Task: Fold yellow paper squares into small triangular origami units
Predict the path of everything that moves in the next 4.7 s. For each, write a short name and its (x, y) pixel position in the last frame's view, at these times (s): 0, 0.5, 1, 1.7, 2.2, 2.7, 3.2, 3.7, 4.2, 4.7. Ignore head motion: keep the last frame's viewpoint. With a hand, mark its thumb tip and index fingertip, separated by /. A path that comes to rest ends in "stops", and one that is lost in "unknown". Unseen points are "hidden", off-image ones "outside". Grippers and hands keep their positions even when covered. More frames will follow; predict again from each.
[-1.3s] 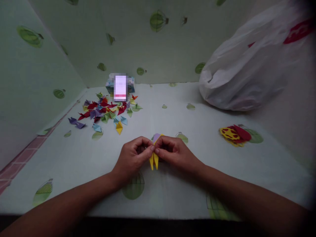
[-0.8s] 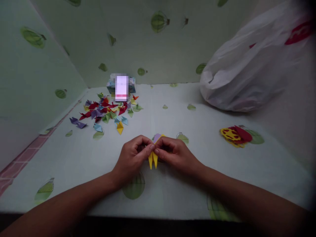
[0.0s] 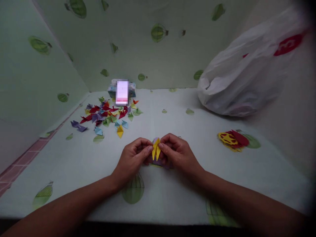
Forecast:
left hand: (154, 147)/(154, 148) (156, 148)/(152, 151) (154, 147)/(152, 151) (155, 147)/(154, 150) (155, 148)/(153, 152) (157, 150)/(155, 154) (160, 153)/(156, 154) (160, 155)/(155, 151) (155, 151)/(152, 146) (157, 149)/(155, 153)
right hand: (158, 143)/(162, 148) (155, 149)/(158, 149) (154, 149)/(157, 149) (154, 148)/(158, 150) (154, 148)/(158, 152) (154, 149)/(158, 153) (157, 147)/(160, 153) (158, 145)/(161, 151) (159, 143)/(161, 148) (160, 145)/(160, 150)

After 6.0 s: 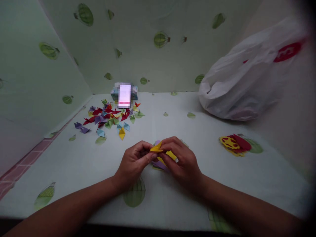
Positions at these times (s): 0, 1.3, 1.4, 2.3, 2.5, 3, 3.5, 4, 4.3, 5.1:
left hand: (158, 153)/(156, 152) (157, 154)/(154, 149) (156, 153)/(153, 149) (154, 150)/(150, 145) (153, 150)/(148, 147) (157, 150)/(155, 156) (155, 149)/(153, 157) (159, 153)/(156, 158) (159, 154)/(155, 159) (161, 157)/(159, 164)
right hand: (163, 152)/(158, 154) (159, 153)/(163, 150) (159, 154)/(161, 152) (159, 155)/(156, 155) (161, 148)/(160, 146) (158, 148)/(163, 156) (158, 148)/(159, 156) (159, 150)/(163, 159) (158, 150)/(160, 156) (163, 144)/(166, 153)

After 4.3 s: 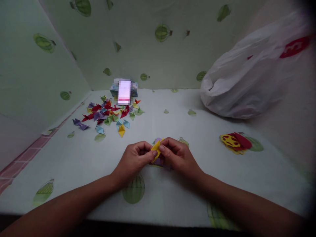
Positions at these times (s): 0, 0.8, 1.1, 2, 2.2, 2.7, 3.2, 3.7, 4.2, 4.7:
yellow folded origami paper: (156, 151) (160, 149) (160, 149) (162, 149) (160, 148) (159, 148) (158, 147) (157, 144) (158, 150) (156, 150)
left hand: (159, 152)/(155, 157) (162, 155)/(159, 161) (163, 155)/(161, 158) (160, 152)/(157, 161) (157, 148)/(154, 158) (159, 149)/(153, 158) (160, 151)/(154, 160) (151, 138)/(149, 150) (156, 146)/(153, 149) (155, 146)/(153, 151)
right hand: (158, 147)/(160, 154) (163, 141)/(166, 151) (162, 143)/(167, 152) (162, 143)/(166, 153) (162, 142)/(167, 153) (161, 146)/(161, 158) (157, 149)/(161, 158) (162, 140)/(164, 151) (160, 144)/(164, 154) (158, 145)/(162, 154)

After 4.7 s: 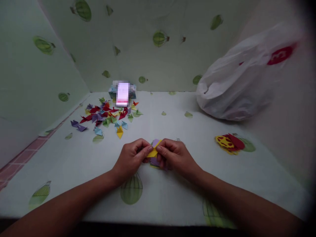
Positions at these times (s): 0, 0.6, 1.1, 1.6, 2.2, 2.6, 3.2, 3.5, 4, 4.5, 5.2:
left hand: (153, 147)/(151, 152) (150, 144)/(150, 151) (153, 147)/(150, 148) (157, 153)/(155, 152) (154, 150)/(151, 149) (154, 152)/(153, 150) (152, 149)/(148, 146) (151, 150)/(150, 148) (154, 151)/(152, 151) (153, 152)/(151, 154) (153, 152)/(155, 153)
right hand: (155, 146)/(159, 155) (154, 151)/(156, 153) (155, 149)/(157, 153) (155, 150)/(160, 156) (155, 149)/(159, 153) (156, 152)/(159, 151) (158, 148)/(157, 149) (155, 151)/(157, 157) stops

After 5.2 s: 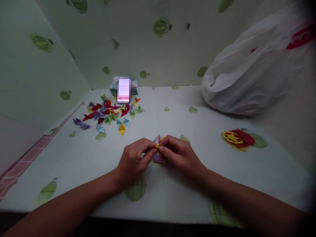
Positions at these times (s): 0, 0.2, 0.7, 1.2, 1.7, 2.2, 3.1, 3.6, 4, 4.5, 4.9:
left hand: (156, 149)/(158, 150) (157, 152)/(158, 152) (156, 146)/(155, 144) (157, 149)/(154, 148) (157, 149)/(154, 150) (159, 151)/(156, 157) (158, 146)/(155, 153) (155, 142)/(154, 150) (157, 143)/(156, 151) (156, 144)/(154, 150) (157, 148)/(154, 146)
right hand: (159, 148)/(162, 153) (159, 148)/(164, 156) (158, 144)/(166, 151) (159, 143)/(163, 150) (161, 143)/(166, 150) (159, 145)/(164, 153) (161, 139)/(162, 147) (160, 144)/(160, 146) (160, 143)/(161, 147) (160, 143)/(161, 146) (160, 149)/(164, 154)

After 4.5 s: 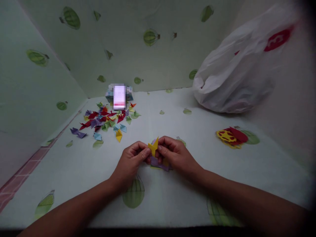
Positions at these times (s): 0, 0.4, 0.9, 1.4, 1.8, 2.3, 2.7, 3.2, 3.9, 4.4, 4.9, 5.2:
yellow folded origami paper: (154, 147) (155, 149) (157, 148) (153, 149) (152, 155) (152, 154) (152, 151) (153, 151) (153, 149) (152, 150) (154, 150) (155, 150)
left hand: (151, 148)/(150, 154) (153, 152)/(150, 150) (155, 158)/(158, 152) (153, 154)/(152, 154) (150, 154)/(150, 153) (153, 153)/(150, 153) (150, 154)/(150, 155) (155, 154)/(153, 154) (156, 154)/(152, 155) (150, 153)/(148, 155) (153, 156)/(156, 154) (152, 154)/(152, 157)
right hand: (155, 147)/(156, 150) (155, 153)/(159, 158) (157, 156)/(158, 160) (153, 154)/(157, 157) (155, 154)/(155, 155) (158, 155)/(153, 161) (153, 154)/(155, 157) (154, 149)/(159, 154) (153, 152)/(160, 155) (154, 155)/(156, 158) (156, 151)/(158, 160) (155, 151)/(157, 151)

